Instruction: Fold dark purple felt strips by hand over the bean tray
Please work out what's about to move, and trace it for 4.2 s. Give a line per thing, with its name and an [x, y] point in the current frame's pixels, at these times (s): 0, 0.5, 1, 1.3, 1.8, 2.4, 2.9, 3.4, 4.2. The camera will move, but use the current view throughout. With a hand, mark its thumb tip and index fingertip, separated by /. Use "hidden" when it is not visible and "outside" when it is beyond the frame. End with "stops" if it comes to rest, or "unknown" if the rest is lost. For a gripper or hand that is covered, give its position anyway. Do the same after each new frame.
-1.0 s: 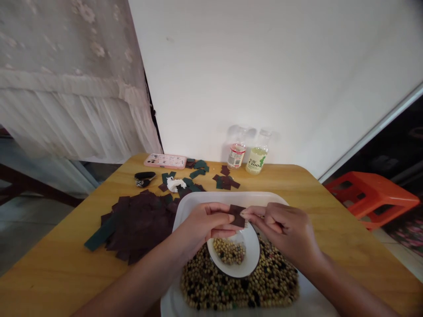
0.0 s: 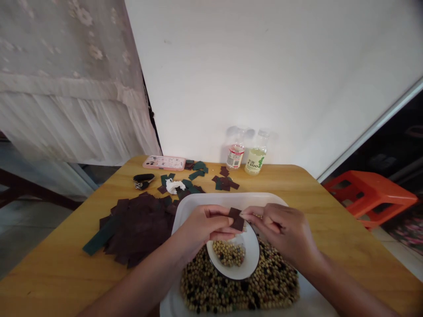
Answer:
right hand: [249, 220]/[277, 242] [249, 221]/[276, 241] [248, 222]/[274, 243] [244, 225]/[270, 245] [241, 228]/[251, 222] [248, 219]/[278, 234] [249, 219]/[281, 237] [249, 220]/[280, 240] [247, 224]/[276, 245]

